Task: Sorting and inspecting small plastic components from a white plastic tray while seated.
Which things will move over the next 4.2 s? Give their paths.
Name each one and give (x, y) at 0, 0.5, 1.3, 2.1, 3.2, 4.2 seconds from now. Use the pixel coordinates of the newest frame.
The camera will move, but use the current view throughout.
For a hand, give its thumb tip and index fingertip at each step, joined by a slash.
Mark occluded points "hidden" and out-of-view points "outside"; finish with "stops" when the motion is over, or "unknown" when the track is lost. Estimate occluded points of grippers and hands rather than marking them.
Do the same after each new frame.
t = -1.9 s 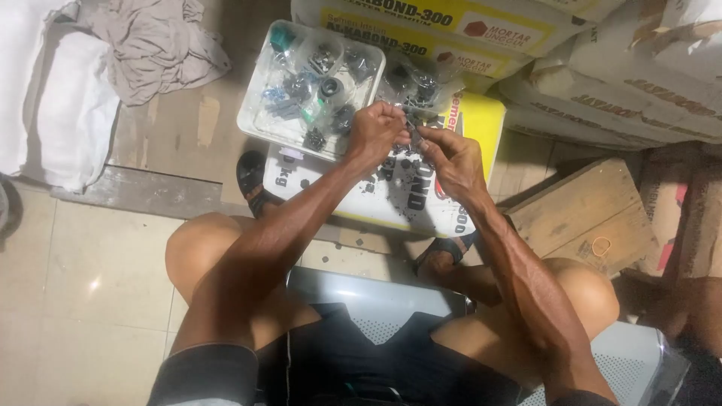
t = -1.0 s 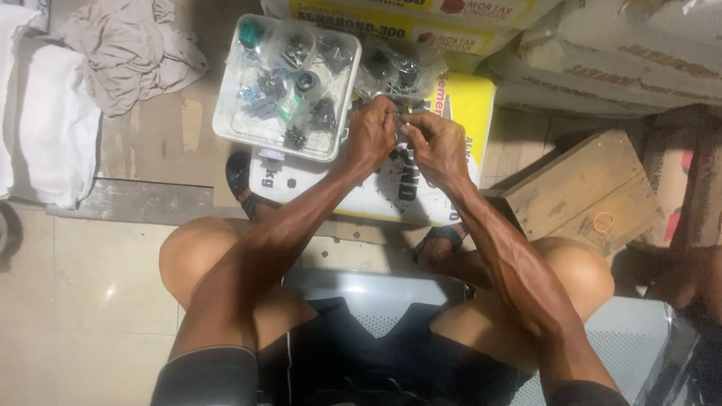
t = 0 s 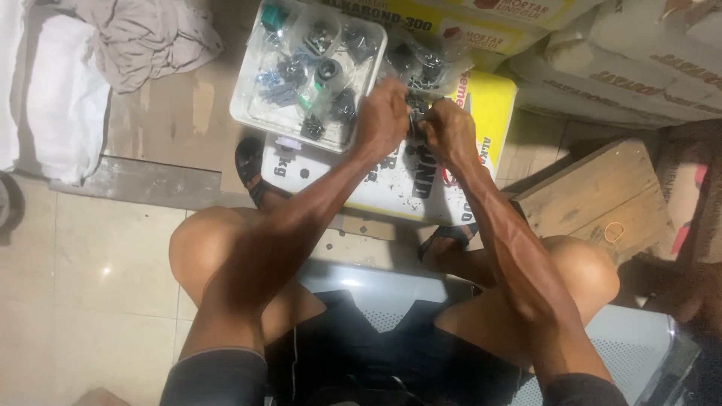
small metal nail: hidden hidden (432, 120) (445, 102) (427, 118) hidden
left hand: (404, 89)/(413, 93) (398, 123)/(408, 107) (395, 156)/(397, 153) (424, 94)/(423, 84) (421, 118)/(432, 114) (395, 148)/(395, 142)
right hand: (422, 125)/(423, 121) (390, 117)/(388, 103) (427, 124)/(423, 124) (447, 121)/(446, 102) (425, 121)/(430, 114) (445, 139)/(450, 134)

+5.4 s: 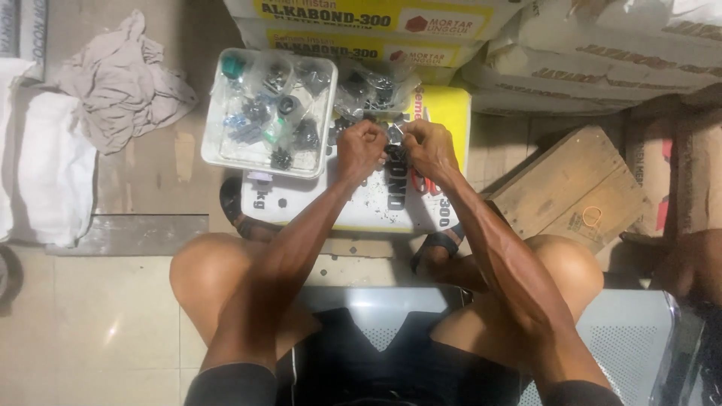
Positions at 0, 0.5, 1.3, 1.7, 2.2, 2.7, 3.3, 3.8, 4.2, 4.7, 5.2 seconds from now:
small metal nail: (398, 130) (380, 137) (380, 130) (372, 130) hidden hidden hidden hidden hidden hidden hidden
small metal nail: hidden hidden hidden hidden hidden hidden hidden (400, 147) (383, 145) stops
left hand: (380, 134)/(385, 137) (369, 135)/(370, 129) (370, 130)/(379, 123) (366, 129)/(369, 131) (370, 165)/(368, 161) (379, 164)/(377, 165) (378, 136)/(381, 137) (370, 146)/(372, 141) (366, 140)/(368, 133) (382, 148)/(387, 147) (377, 146)/(386, 140)
right hand: (406, 138)/(399, 135) (391, 147)/(384, 146) (381, 138)/(385, 117) (374, 138)/(375, 133) (408, 127)/(402, 127) (410, 149)/(413, 137) (406, 154)/(403, 151) (403, 160)/(401, 154) (393, 151)/(383, 139) (393, 152)/(385, 145) (391, 144)/(388, 140)

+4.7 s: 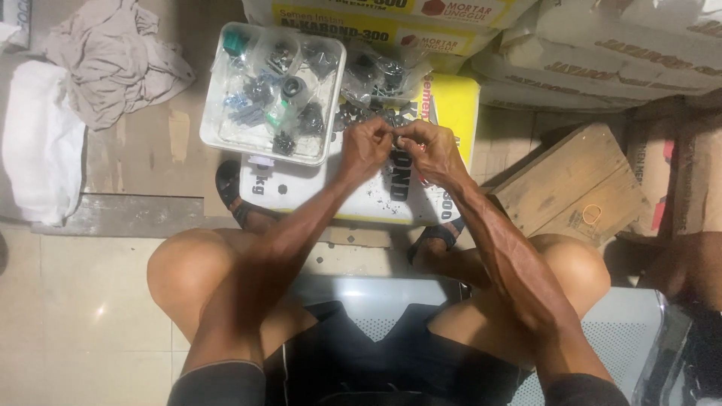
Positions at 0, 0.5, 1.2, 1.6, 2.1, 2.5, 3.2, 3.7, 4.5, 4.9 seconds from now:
small metal nail: hidden hidden hidden hidden (399, 131) (382, 131) (393, 124) hidden hidden hidden
small metal nail: hidden hidden hidden hidden hidden hidden hidden hidden (406, 140) (387, 133)
left hand: (389, 137)/(394, 135) (384, 135)/(393, 128) (377, 167)/(377, 167) (381, 160)/(378, 170) (376, 134)/(381, 127) (369, 126)/(370, 117) (386, 128)/(396, 123) (365, 173)/(363, 173) (362, 165)/(362, 166) (371, 134)/(374, 125)
right hand: (402, 142)/(394, 134) (398, 132)/(395, 128) (407, 156)/(405, 154) (416, 149)/(414, 155) (406, 142)/(400, 134) (396, 143)/(386, 129) (402, 125)/(398, 122) (417, 127)/(414, 123) (414, 153)/(407, 149) (396, 148)/(387, 136)

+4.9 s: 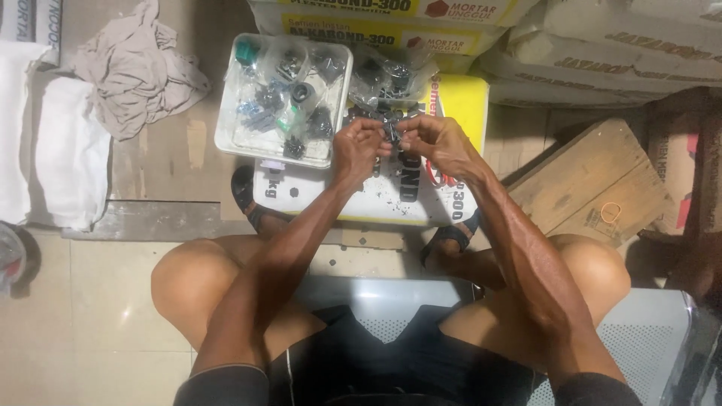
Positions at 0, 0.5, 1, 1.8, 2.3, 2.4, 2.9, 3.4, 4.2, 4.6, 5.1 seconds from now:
small metal nail: hidden hidden hidden hidden (422, 135) (422, 131) (393, 126) (393, 140) hidden hidden hidden
left hand: (379, 134)/(382, 125) (389, 140)/(393, 134) (376, 149)/(381, 140) (392, 168)/(395, 161) (399, 162)/(398, 166) (403, 158)/(403, 164) (375, 131)/(377, 120) (380, 133)/(381, 127) (389, 136)/(391, 138) (384, 145)/(385, 147) (378, 148)/(382, 143)
right hand: (404, 146)/(394, 135) (399, 146)/(394, 140) (381, 145)/(386, 137) (427, 149)/(424, 152) (431, 137)/(422, 136) (429, 138)/(419, 136) (405, 133)/(401, 123) (402, 137)/(396, 132) (433, 139)/(431, 133) (434, 141)/(436, 140) (415, 122)/(412, 123)

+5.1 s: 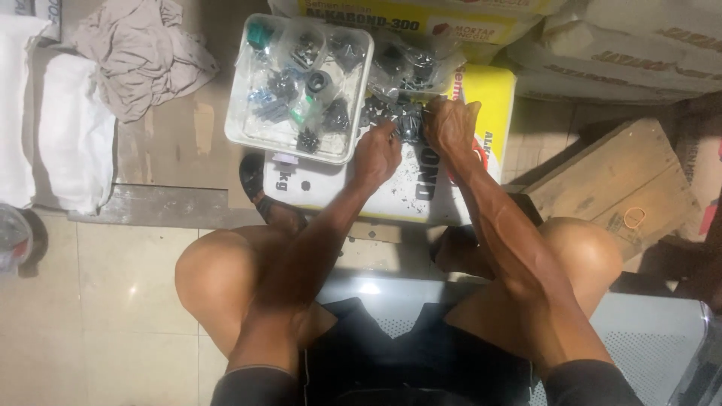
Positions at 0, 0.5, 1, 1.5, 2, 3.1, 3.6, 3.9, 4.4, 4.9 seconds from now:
small metal nail: hidden (435, 111) (431, 110) (423, 117) (415, 114) hidden hidden hidden hidden hidden
small metal nail: hidden hidden hidden hidden hidden hidden hidden (436, 121) (420, 122) (418, 131)
left hand: (394, 142)/(398, 137) (403, 132)/(407, 128) (417, 124)/(418, 119) (415, 123)/(415, 118) (411, 118)/(414, 115) (402, 136)/(406, 134) (384, 143)/(384, 133) (384, 129)/(386, 124) (404, 125)/(409, 124) (415, 136)/(420, 133)
right hand: (433, 114)/(430, 115) (436, 121)/(432, 123) (440, 108)/(434, 115) (434, 114)/(429, 122) (417, 114)/(420, 119) (429, 116)/(426, 113) (435, 135)/(433, 137) (437, 124)/(432, 133) (432, 131)/(425, 138) (421, 135)/(417, 141)

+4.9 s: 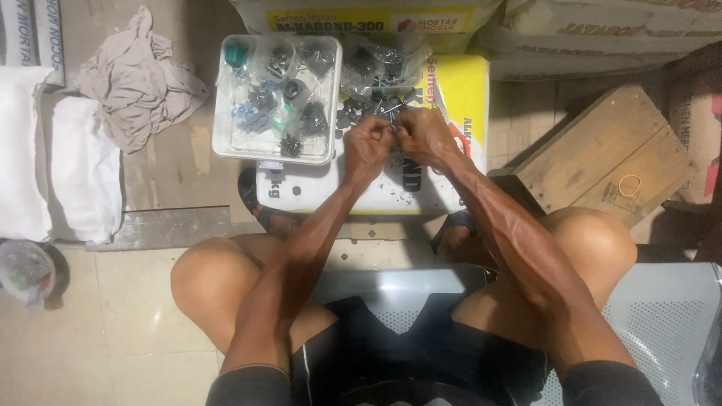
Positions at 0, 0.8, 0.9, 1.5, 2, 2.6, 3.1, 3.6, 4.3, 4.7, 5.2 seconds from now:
small metal nail: hidden hidden hidden hidden hidden (405, 115) (396, 104) (387, 120) (392, 104) (410, 91) (387, 112)
left hand: (388, 131)/(393, 128) (376, 136)/(377, 146) (375, 143)/(377, 149) (372, 154)/(370, 160) (373, 157)/(370, 164) (390, 119)/(395, 132) (375, 115)/(376, 116) (378, 112)/(379, 111) (381, 91)/(385, 94) (399, 83)/(404, 89) (373, 121)/(384, 120)
right hand: (398, 131)/(395, 137) (384, 129)/(383, 123) (391, 119)/(389, 117) (418, 125)/(421, 116) (408, 129)/(413, 127) (409, 125)/(413, 127) (403, 107)/(389, 108) (393, 123)/(383, 116) (400, 101)/(397, 105) (420, 86)/(418, 89) (391, 121)/(391, 113)

